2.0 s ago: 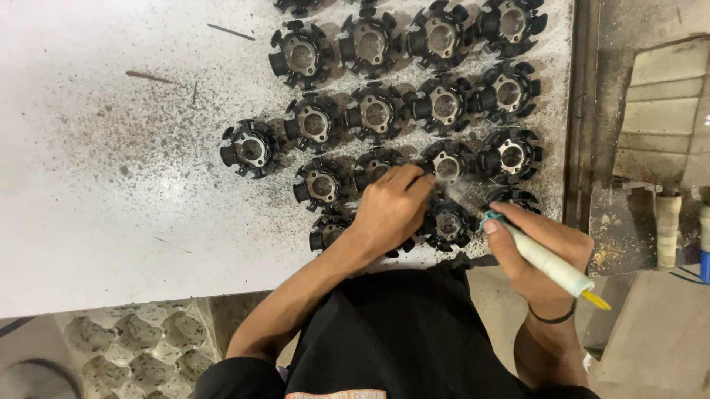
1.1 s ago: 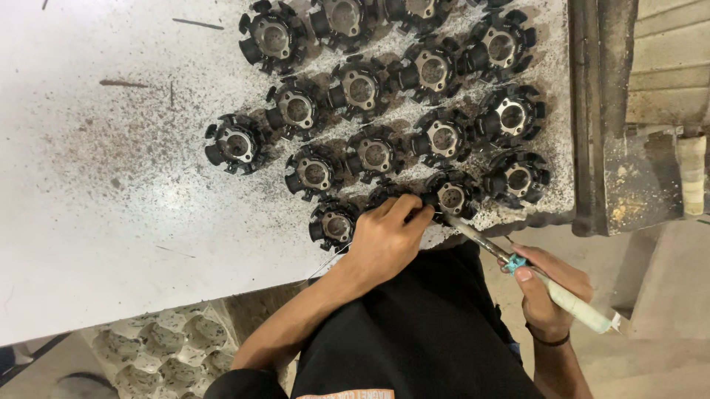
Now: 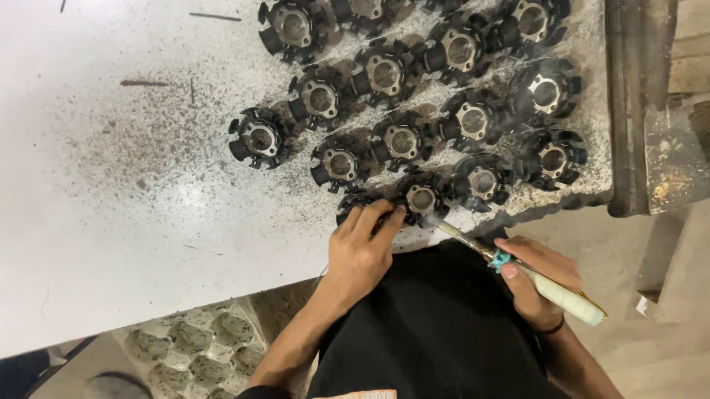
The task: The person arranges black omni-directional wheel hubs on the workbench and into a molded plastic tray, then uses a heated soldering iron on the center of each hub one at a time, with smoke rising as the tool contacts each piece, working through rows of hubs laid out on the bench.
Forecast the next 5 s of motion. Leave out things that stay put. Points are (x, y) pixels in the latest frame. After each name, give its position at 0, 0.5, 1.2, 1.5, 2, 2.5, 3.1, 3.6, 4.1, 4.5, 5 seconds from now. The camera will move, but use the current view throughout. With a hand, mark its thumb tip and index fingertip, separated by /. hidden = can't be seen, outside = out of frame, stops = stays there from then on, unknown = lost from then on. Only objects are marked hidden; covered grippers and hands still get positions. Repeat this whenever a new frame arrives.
white soldering iron with teal collar and yellow cord: (517, 269) (493, 274) (509, 208) (496, 202) (502, 180) (493, 127) (462, 88) (483, 80) (482, 15) (472, 13) outside
thin solder wire: (326, 268) (327, 266) hidden hidden hidden hidden hidden hidden (284, 229) (321, 221) (324, 225)
left hand: (382, 234)/(401, 207) (401, 235)/(409, 216) (365, 165)/(372, 142) (382, 178)/(386, 160) (385, 182)/(386, 164) (353, 114)/(361, 89) (376, 100)/(376, 83) (368, 96)/(366, 78) outside (345, 37)/(354, 13) (347, 8)/outside
right hand: (505, 265)/(505, 242) (479, 264)/(484, 245) (496, 205)/(498, 182) (482, 195)/(482, 172) (482, 168)/(484, 151) (485, 116)/(486, 104) (443, 76)/(446, 69) (471, 66)/(467, 64) (486, 21)/outside (472, 11)/outside outside

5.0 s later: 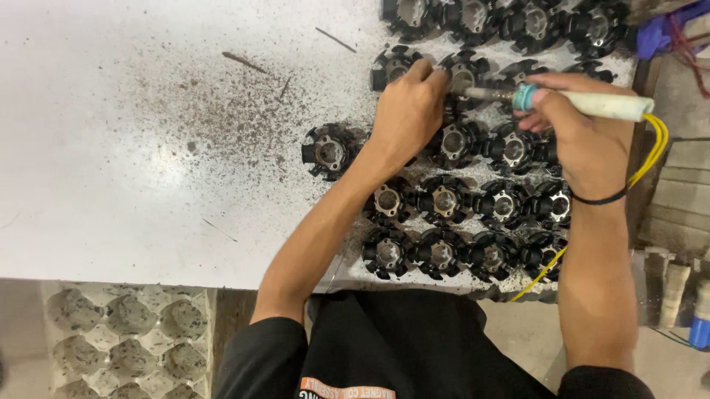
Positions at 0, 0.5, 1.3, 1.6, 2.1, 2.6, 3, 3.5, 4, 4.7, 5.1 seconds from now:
white soldering iron with teal collar and yellow cord: (544, 100) (561, 63) (551, 31) (583, 32) (497, 39) (491, 25) outside (488, 106) (482, 101) (483, 152) (478, 185)
thin solder wire: (343, 249) (348, 231) (355, 206) (346, 197) (308, 235) (309, 245) (310, 251) hidden hidden hidden hidden
right hand: (546, 95)/(535, 84) (567, 63)/(563, 43) (550, 26)/(540, 13) (581, 26)/(568, 13) (495, 35)/(486, 15) (490, 17)/(479, 2) outside (488, 99)/(480, 82) (477, 98)/(469, 83) (484, 145)/(475, 126) (472, 181)/(472, 162)

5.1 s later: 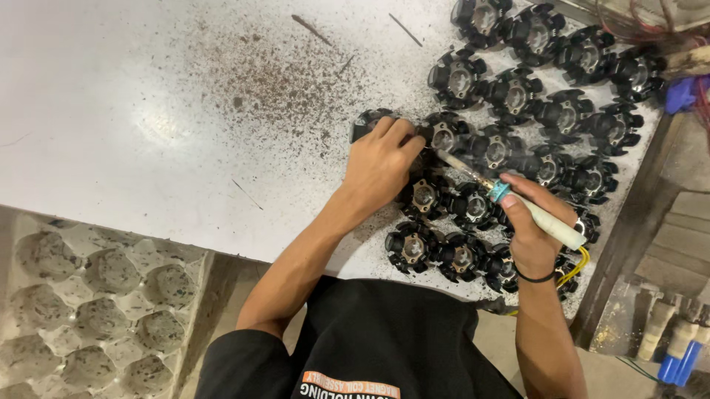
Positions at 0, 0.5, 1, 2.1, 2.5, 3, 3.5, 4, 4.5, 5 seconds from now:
white soldering iron with teal collar and yellow cord: (511, 198) (515, 175) (512, 231) (489, 258) (468, 319) (463, 324) (461, 324) (460, 214) (445, 194) (445, 172)
thin solder wire: hidden hidden hidden (292, 280) (302, 279) (297, 274) (298, 275) (288, 266) (279, 256) (269, 247)
left hand: (403, 153)/(420, 140) (412, 160)/(425, 142) (375, 195)/(391, 180) (389, 216)/(397, 204) (369, 266)/(391, 248) (374, 265)/(390, 254) (380, 271)/(394, 254) (335, 137)/(349, 123) (343, 156)/(354, 143) (360, 148)/(362, 140)
right hand: (507, 193)/(509, 176) (510, 166)/(504, 155) (512, 224)/(508, 206) (481, 253)/(486, 233) (466, 315)/(469, 294) (455, 316)/(460, 296) (456, 316)/(461, 299) (466, 219)/(467, 200) (447, 193)/(448, 172) (448, 168)/(447, 153)

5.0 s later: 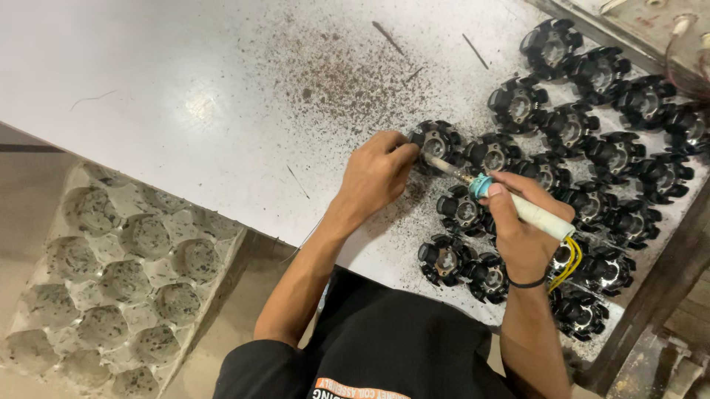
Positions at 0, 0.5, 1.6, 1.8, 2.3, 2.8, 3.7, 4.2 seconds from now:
white soldering iron with teal collar and yellow cord: (494, 193) (505, 204) (485, 204) (479, 209) (483, 208) (479, 209) (617, 281) outside
thin solder wire: (307, 237) (317, 212) hidden hidden hidden hidden hidden hidden
left hand: (411, 158)/(415, 150) (403, 141)/(420, 130) (408, 147)/(405, 149) (407, 148)/(406, 148) (405, 149)/(415, 142) (406, 146)/(420, 141) (399, 170)/(421, 165) outside
right hand: (498, 189)/(498, 175) (504, 204)/(503, 185) (476, 210)/(481, 187) (469, 214)/(477, 191) (472, 215)/(480, 192) (471, 217)/(480, 193) (579, 270)/(595, 250) outside

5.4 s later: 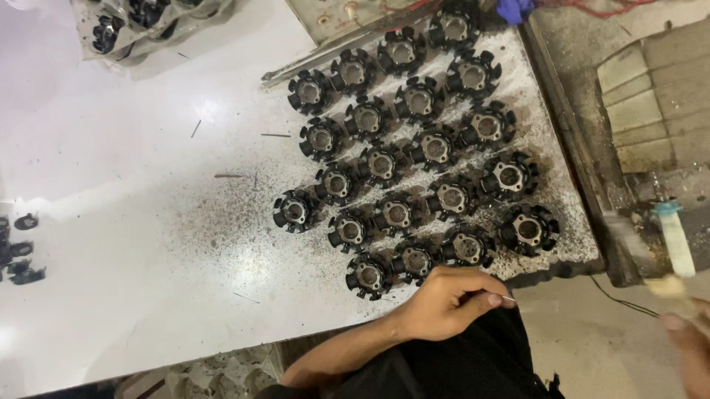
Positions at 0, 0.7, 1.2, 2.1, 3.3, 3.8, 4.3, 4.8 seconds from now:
cream-handled soldering iron with green cord: hidden (481, 257) (456, 309) (448, 315) (456, 313) (443, 261) (433, 269) (432, 266)
thin solder wire: (507, 298) (482, 287) (356, 286) hidden hidden hidden hidden hidden
left hand: (498, 301)/(507, 299) (462, 288)/(471, 283) (358, 296)/(358, 282) (364, 307)/(365, 285) (364, 308)/(364, 285) (303, 278)/(304, 261) (348, 257)/(346, 244) (352, 254)/(350, 242)

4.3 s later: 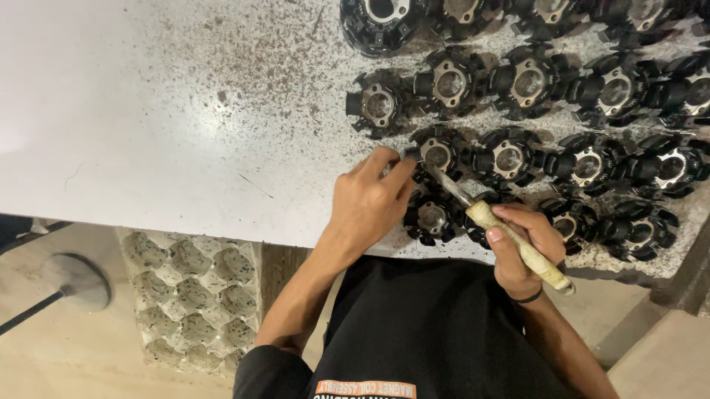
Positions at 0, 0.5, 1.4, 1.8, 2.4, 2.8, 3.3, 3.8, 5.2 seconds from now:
cream-handled soldering iron with green cord: (493, 224) (494, 221) (503, 214) (507, 213) (561, 191) (527, 182) (554, 152) (514, 139) (521, 134)
thin solder wire: hidden hidden hidden hidden hidden hidden (307, 214) (428, 81) (433, 66)
stack of black hubs: (379, 19) (379, 19) (379, 19) (379, 19) (379, 19) outside outside outside outside
left hand: (404, 178)/(411, 163) (411, 176)/(416, 162) (410, 174)/(414, 162) (405, 175)/(415, 160) (355, 169)/(373, 156) (416, 68)/(377, 25) (334, 23)/outside (417, 87)/(424, 77) (417, 87)/(426, 78)
right hand: (497, 227)/(503, 211) (497, 222)/(503, 207) (509, 219)/(510, 203) (512, 219)/(512, 204) (566, 195)/(560, 184) (542, 184)/(538, 170) (556, 153)/(558, 138) (519, 141)/(520, 124) (525, 137)/(524, 122)

